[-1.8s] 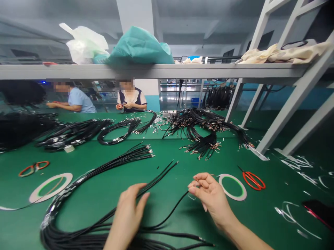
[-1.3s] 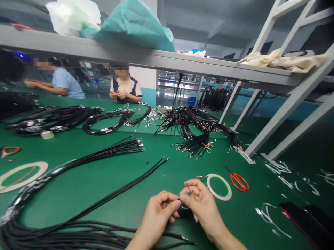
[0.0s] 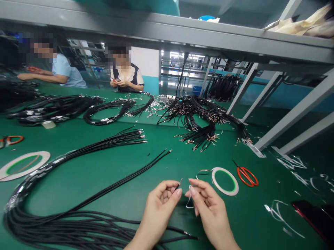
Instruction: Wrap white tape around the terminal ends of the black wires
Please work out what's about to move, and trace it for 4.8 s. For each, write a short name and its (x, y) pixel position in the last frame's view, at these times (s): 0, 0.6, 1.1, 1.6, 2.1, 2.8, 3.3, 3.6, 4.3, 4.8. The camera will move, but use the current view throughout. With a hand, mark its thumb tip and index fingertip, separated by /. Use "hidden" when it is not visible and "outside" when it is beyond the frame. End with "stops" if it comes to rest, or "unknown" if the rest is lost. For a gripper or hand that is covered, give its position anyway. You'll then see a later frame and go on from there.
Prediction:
black wire with terminal end: (175, 189) (176, 196) (177, 197) (174, 198) (174, 198) (175, 187) (185, 194) (184, 193) (186, 194) (187, 194)
white tape strip: (189, 199) (183, 212) (184, 217) (181, 213) (184, 203) (189, 191) (195, 185) (193, 186) stops
left hand: (182, 192)/(181, 187) (186, 195)/(186, 198) (187, 196)/(185, 201) (183, 195)/(187, 201) (182, 196)/(184, 203) (177, 192)/(181, 184) (184, 198)/(188, 196) (184, 198)/(188, 195) (183, 202)/(189, 193) (184, 203)/(193, 193)
right hand: (193, 190)/(190, 182) (185, 201)/(180, 189) (184, 203)/(181, 182) (184, 198)/(180, 182) (186, 196)/(182, 198) (192, 188)/(191, 194) (192, 188)/(194, 185) (194, 188)/(195, 185) (193, 192)/(194, 199) (193, 190)/(194, 199)

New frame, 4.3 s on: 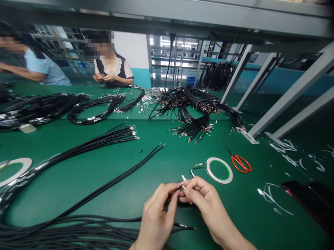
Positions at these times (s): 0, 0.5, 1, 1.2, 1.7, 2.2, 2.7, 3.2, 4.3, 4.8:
left hand: (176, 197)/(181, 188) (177, 198)/(186, 187) (176, 197)/(183, 185) (177, 198)/(184, 186) (177, 196)/(184, 185) (178, 188)/(180, 185) (179, 183)/(179, 185) (178, 185)/(177, 187) stops
right hand: (185, 187)/(187, 194) (185, 186)/(187, 194) (184, 187)/(187, 194) (183, 187)/(187, 194) (183, 186)/(186, 193) (181, 186)/(182, 193) (181, 187)/(181, 194) (181, 187)/(182, 194) (182, 186)/(181, 191) (179, 186)/(180, 192)

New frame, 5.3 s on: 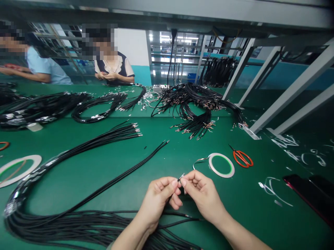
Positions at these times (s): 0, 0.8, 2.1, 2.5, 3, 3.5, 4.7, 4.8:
black wire with terminal end: (178, 181) (178, 181) (180, 182) (182, 183) (184, 188) (182, 185) stops
white tape strip: (183, 178) (181, 179) (189, 173) (191, 173) (191, 176) (196, 169) (189, 189) (190, 187)
left hand: (181, 180)/(182, 190) (180, 180)/(180, 192) (181, 185)/(183, 186) (184, 187)/(183, 189) (185, 190)/(183, 198) (185, 189)/(183, 191) (181, 191)/(188, 189) (182, 189)/(188, 187)
right hand: (183, 180)/(182, 185) (181, 180)/(181, 185) (186, 179)/(190, 166) (186, 184)/(190, 165) (187, 187)/(189, 172) (194, 178)/(197, 162) (186, 179)/(186, 171) (186, 177)/(186, 169)

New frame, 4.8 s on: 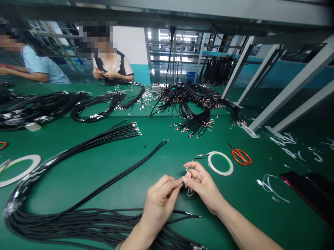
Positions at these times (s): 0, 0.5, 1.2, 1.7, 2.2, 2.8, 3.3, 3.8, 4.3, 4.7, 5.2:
black wire with terminal end: (181, 182) (189, 240) hidden hidden hidden hidden hidden hidden hidden hidden hidden
black wire with terminal end: (126, 173) (126, 173) (148, 159) (177, 175) (178, 177) (179, 177) (168, 175) (170, 175) (176, 171) (179, 175) (178, 172)
white tape strip: (189, 185) (191, 176) (188, 172) (192, 174) (190, 176) (195, 173) (186, 187) (185, 193) (194, 186) (192, 187) (189, 177)
left hand: (181, 187)/(187, 185) (197, 239)/(201, 234) (143, 159)/(145, 160) (179, 176)/(181, 175) (180, 179)/(183, 183) (181, 180)/(181, 180) (177, 174)/(177, 166) (178, 174)/(180, 175) (177, 175)/(180, 170) (181, 179)/(185, 174) (179, 178)/(184, 169)
right hand: (185, 175)/(185, 167) (189, 167)/(185, 159) (187, 164)/(182, 164) (191, 165)/(184, 161) (183, 174)/(182, 174) (184, 173)/(185, 172) (187, 178)/(184, 176) (182, 179)/(175, 173) (191, 168)/(186, 168) (187, 172)/(186, 169) (189, 175)/(183, 177)

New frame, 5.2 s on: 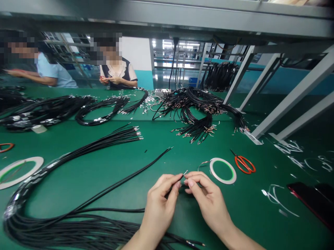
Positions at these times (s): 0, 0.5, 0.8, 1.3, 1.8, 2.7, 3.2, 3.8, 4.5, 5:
white tape strip: (191, 185) (199, 209) (199, 210) (198, 209) (189, 194) (186, 208) (181, 205) (181, 206) (181, 208) (179, 205)
left hand: (180, 185)/(185, 176) (180, 189)/(184, 179) (181, 189)/(190, 181) (181, 189)/(190, 177) (182, 184)/(186, 177) (180, 179)/(179, 175) (181, 179)/(180, 178) (183, 179)/(181, 181) (182, 178)/(182, 181) (181, 176)/(182, 177)

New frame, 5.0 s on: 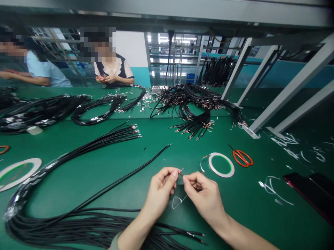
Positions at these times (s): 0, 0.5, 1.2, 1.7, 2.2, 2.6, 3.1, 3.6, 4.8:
white tape strip: (178, 199) (178, 199) (177, 200) (176, 198) (177, 197) (178, 196) (175, 192) (178, 195) (197, 193)
left hand: (179, 172)/(181, 173) (181, 174)/(181, 171) (179, 176)/(181, 177) (183, 176)/(181, 177) (183, 177)/(183, 181) (184, 178)/(181, 177) (181, 176)/(180, 179) (181, 177)/(181, 184) (181, 182)/(184, 181)
right hand: (185, 181)/(184, 184) (183, 180)/(182, 183) (184, 178)/(182, 181) (184, 179)/(183, 182) (184, 177)/(182, 180) (184, 175)/(183, 179) (182, 176)/(181, 181) (182, 176)/(181, 180) (186, 172)/(192, 169)

